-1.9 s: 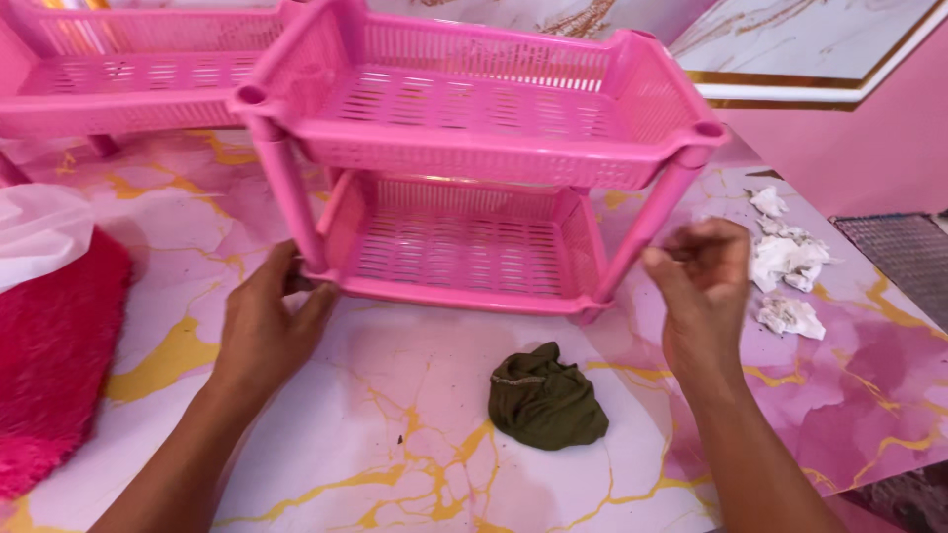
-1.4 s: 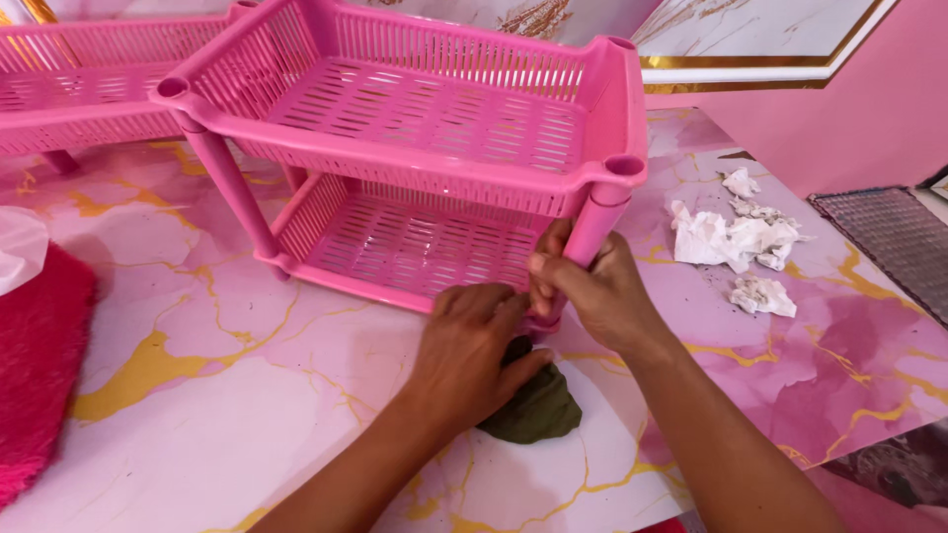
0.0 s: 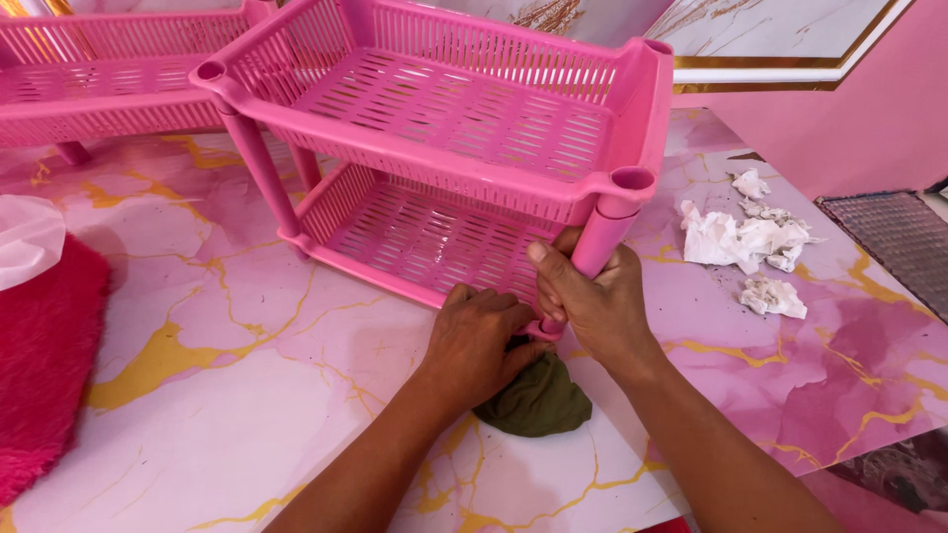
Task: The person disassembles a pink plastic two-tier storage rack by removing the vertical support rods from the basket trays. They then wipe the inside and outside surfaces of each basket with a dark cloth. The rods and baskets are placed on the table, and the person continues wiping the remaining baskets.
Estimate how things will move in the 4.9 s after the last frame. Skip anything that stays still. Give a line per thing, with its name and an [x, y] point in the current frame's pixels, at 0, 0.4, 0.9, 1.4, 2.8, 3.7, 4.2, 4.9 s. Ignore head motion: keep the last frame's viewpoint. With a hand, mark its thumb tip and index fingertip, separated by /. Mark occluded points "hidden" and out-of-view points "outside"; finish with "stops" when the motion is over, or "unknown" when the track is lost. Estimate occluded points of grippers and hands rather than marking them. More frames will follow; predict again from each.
pink two-tier plastic rack: [452, 178] [445, 183] [434, 175] [447, 181] [424, 152] [423, 156] [433, 144] [417, 175]
left hand: [545, 350]/[532, 329] [544, 351]/[526, 330] [538, 346]/[523, 330] [537, 353]/[522, 330] [519, 316]/[474, 261] [492, 326]/[458, 301] [392, 315]/[378, 267] [528, 324]/[527, 287]
right hand: [535, 247]/[557, 275] [528, 263]/[545, 288] [517, 277]/[536, 290] [523, 262]/[550, 280] [498, 238]/[498, 230] [457, 250]/[473, 272] [508, 235]/[508, 236] [562, 212]/[568, 220]

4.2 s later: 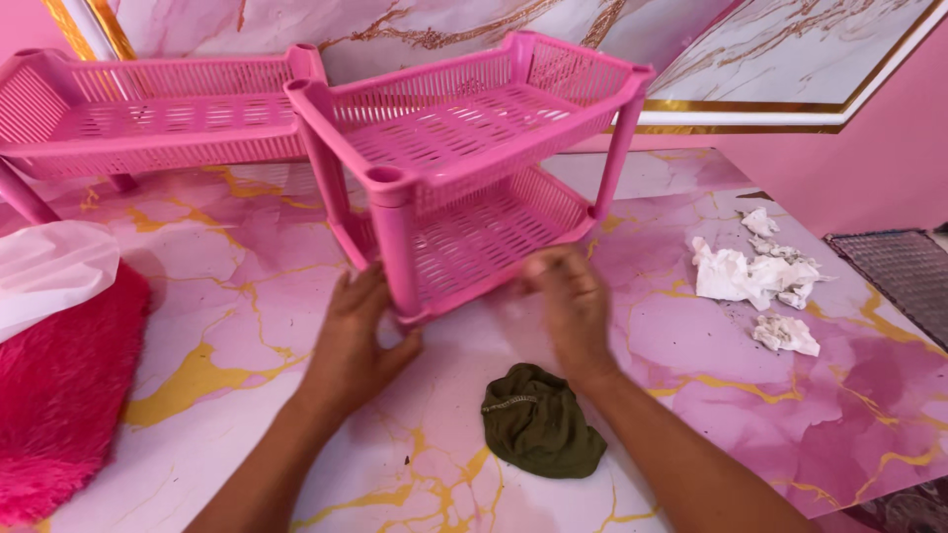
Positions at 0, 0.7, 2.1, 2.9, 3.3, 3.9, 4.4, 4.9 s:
pink two-tier plastic rack: [467, 178] [443, 206] [437, 226] [529, 185] [546, 158] [606, 118] [624, 120] [624, 120]
pink slotted basket tray: [163, 116] [163, 116] [163, 116] [163, 116] [163, 116] [163, 116] [170, 99] [297, 139]
pink plastic support rod: [22, 197] [22, 197] [22, 197] [22, 197] [22, 197] [22, 197] outside [113, 214]
pink plastic support rod: [322, 151] [322, 151] [322, 151] [322, 151] [322, 151] [322, 151] [316, 155] [412, 212]
left hand: [416, 334]/[407, 289] [547, 349]/[548, 313] [569, 335]/[562, 322] [403, 271]/[380, 243] [434, 233]/[418, 216] [460, 223]/[448, 189] [361, 210]/[341, 189] [449, 276]/[442, 251]
right hand: [530, 263]/[530, 264] [581, 243]/[585, 251] [571, 256]/[584, 278] [634, 220]/[681, 204] [608, 234]/[638, 189] [525, 220]/[522, 198] [534, 213]/[533, 200] [447, 243]/[455, 212]

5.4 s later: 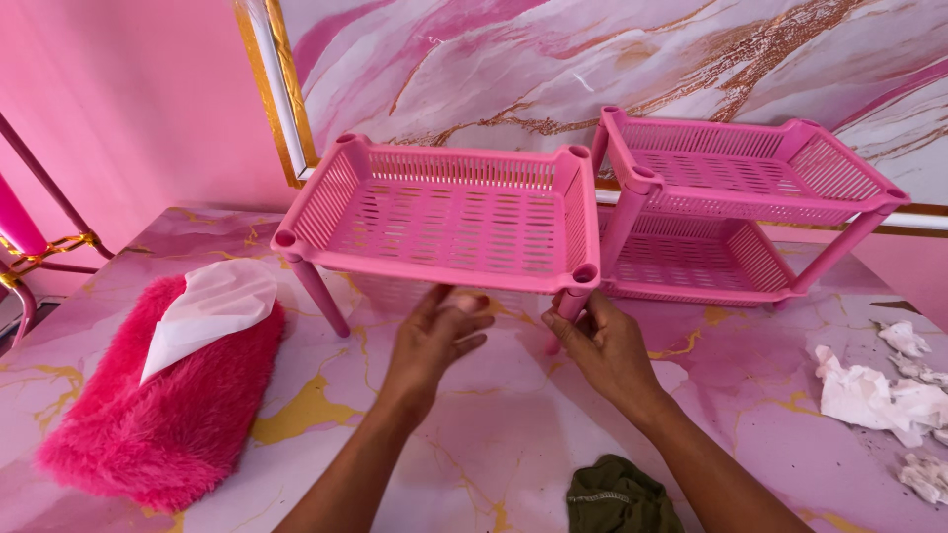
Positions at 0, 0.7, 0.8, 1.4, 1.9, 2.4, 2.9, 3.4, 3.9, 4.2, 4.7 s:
pink slotted basket tray: [449, 222] [445, 229] [447, 230] [442, 247] [466, 286] [482, 313] [490, 320] [494, 321] [500, 316] [494, 313] [491, 300]
dark green cloth: [619, 499] [619, 499] [619, 499] [619, 499] [619, 499] [619, 499] [619, 499] [600, 449] [428, 390] [568, 305] [530, 265]
pink plastic support rod: hidden hidden hidden hidden hidden [581, 201] [591, 217] [585, 215] [586, 206] [582, 197] [567, 176]
pink plastic support rod: hidden hidden hidden hidden hidden [331, 223] [337, 238] [349, 236] [351, 250] [342, 235] [337, 235]
left hand: [467, 306]/[462, 281] [461, 282]/[483, 283] [465, 281]/[486, 284] [483, 322]/[499, 321] [522, 434]/[525, 407] [374, 375]/[302, 336] [382, 356]/[381, 355] [393, 361]/[387, 344] [406, 367]/[396, 349] [391, 355]/[389, 336] [373, 350]/[399, 348]
right hand: [551, 321]/[558, 317] [554, 330]/[565, 328] [556, 331]/[565, 329] [614, 299]/[585, 296] [610, 313]/[595, 323] [603, 329]/[587, 323] [617, 362]/[619, 334] [605, 456]/[592, 410] [452, 393]/[445, 380] [575, 307]/[572, 286] [538, 278]/[536, 252]

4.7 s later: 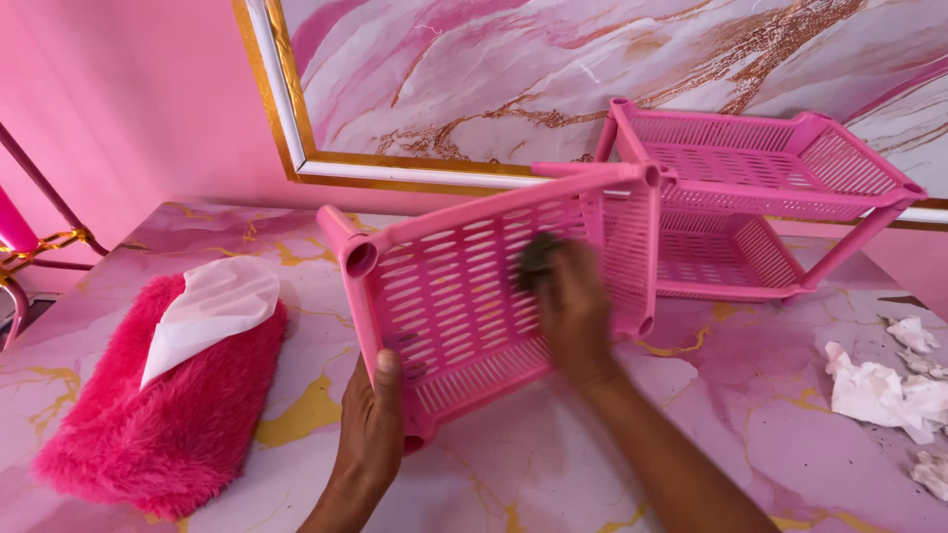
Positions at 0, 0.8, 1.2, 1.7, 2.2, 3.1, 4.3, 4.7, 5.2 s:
pink slotted basket tray: [496, 296] [489, 301] [509, 307] [487, 286] [494, 269] [498, 277] [489, 248] [496, 244] [484, 227]
dark green cloth: [538, 261] [543, 258] [403, 377] [502, 359] [550, 295] [538, 415] [656, 450] stops
pink plastic support rod: hidden hidden hidden hidden [358, 382] [401, 413] [444, 394] [451, 373] [460, 373]
pink plastic support rod: hidden hidden hidden hidden [620, 390] [632, 336] [607, 277] [621, 280] [625, 253]
pink plastic support rod: [575, 170] [569, 177] [587, 188] hidden hidden [589, 341] hidden hidden [525, 258]
pink plastic support rod: [339, 231] [335, 243] [345, 246] hidden hidden hidden [344, 284] [346, 273] hidden
left hand: [378, 348]/[404, 346] [383, 368]/[405, 348] [387, 368]/[405, 348] [330, 313]/[378, 330] [402, 336]/[314, 253] [434, 378]/[393, 301] [473, 340]/[437, 323] [466, 307]/[432, 294] [410, 255]/[382, 251]
right hand: [545, 274]/[543, 248] [551, 272]/[553, 234] [427, 403]/[407, 377] [512, 399]/[508, 356] [561, 328]/[554, 287] [541, 426]/[546, 397] [427, 388]/[438, 404] [422, 367]/[424, 372] [433, 379]/[437, 383]

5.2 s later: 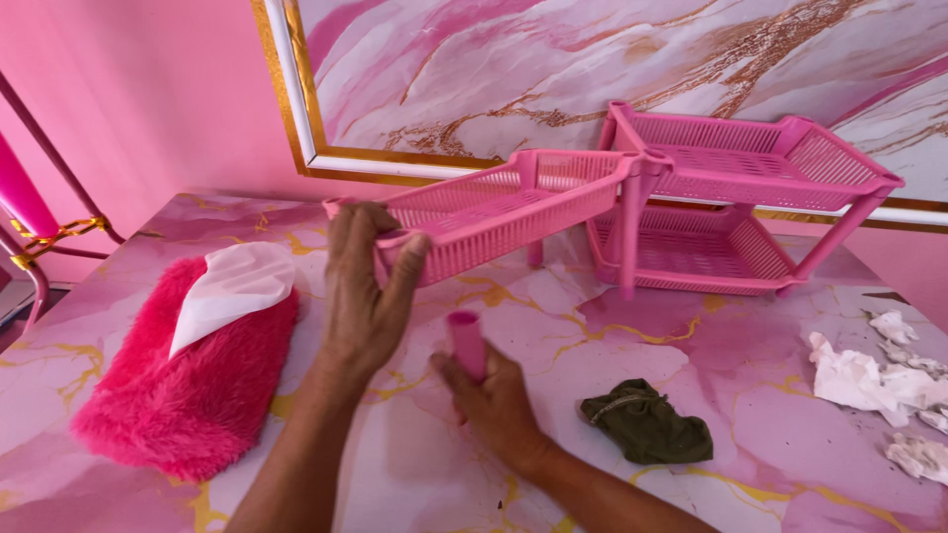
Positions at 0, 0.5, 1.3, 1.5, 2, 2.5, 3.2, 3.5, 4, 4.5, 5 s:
pink slotted basket tray: [496, 215] [482, 239] [445, 219] [458, 219] [494, 208] [477, 232] [460, 251] [461, 258] [430, 257] [446, 265] [468, 279]
pink plastic support rod: [468, 358] [691, 270] [596, 332] [581, 346] [563, 341] [545, 382] [522, 380] [507, 398] [551, 390] [602, 350] [609, 377]
pink plastic support rod: [630, 240] [629, 291] [562, 320] [553, 339] hidden hidden [514, 354] [501, 374] [539, 370] [597, 332] [607, 339]
pink plastic support rod: [535, 244] hidden hidden hidden [632, 226] [618, 235] [599, 224] [598, 241] [565, 246] [576, 289] [583, 320]
left hand: [427, 240]/[400, 236] [383, 262]/[362, 250] [541, 251]/[545, 258] [526, 247]/[550, 269] [496, 265]/[536, 272] [483, 308]/[522, 303] [459, 313]/[442, 324] [490, 328]/[469, 342] [440, 319]/[434, 328] [436, 364]/[438, 361] [454, 383]/[445, 360]
right hand: [442, 363]/[445, 367] [643, 257]/[642, 239] [543, 312]/[551, 297] [527, 321]/[529, 319] [507, 328]/[523, 295] [496, 360]/[510, 325] [492, 374]/[505, 349] [490, 383]/[497, 359] [522, 384]/[529, 361] [574, 363]/[602, 328] [558, 348]/[559, 329]

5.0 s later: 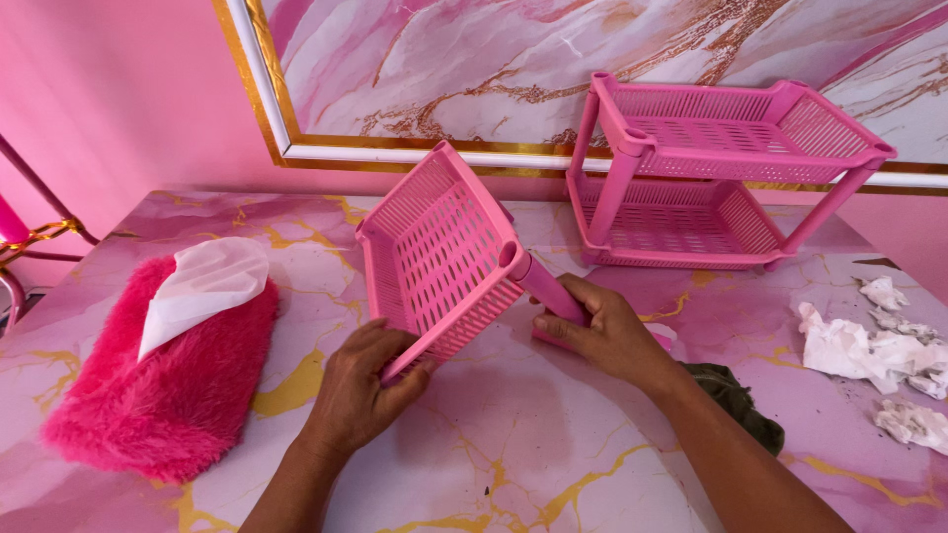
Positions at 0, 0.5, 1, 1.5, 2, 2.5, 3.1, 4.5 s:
pink slotted basket tray: [440, 259] [398, 272] [408, 274] [402, 267] [397, 246] [444, 269] [479, 246] [453, 256]
pink plastic support rod: [558, 296] [499, 354] [484, 365] [481, 362] [534, 325] [536, 344] stops
pink plastic support rod: hidden [475, 196] [496, 215] [490, 200] [492, 158] [580, 192] [602, 282] [553, 313]
left hand: [429, 366]/[420, 343] [461, 301]/[436, 328] [441, 303]/[426, 329] [431, 302]/[413, 327] [345, 274]/[352, 309] [359, 309]/[355, 328] [425, 274]/[412, 244] [552, 246]/[528, 256]
right hand: [536, 326]/[536, 306] [482, 365]/[507, 352] [473, 398]/[494, 391] [476, 381]/[497, 367] [533, 347]/[545, 318] [611, 240]/[629, 216] [593, 277]/[598, 278] [536, 331]/[541, 342]

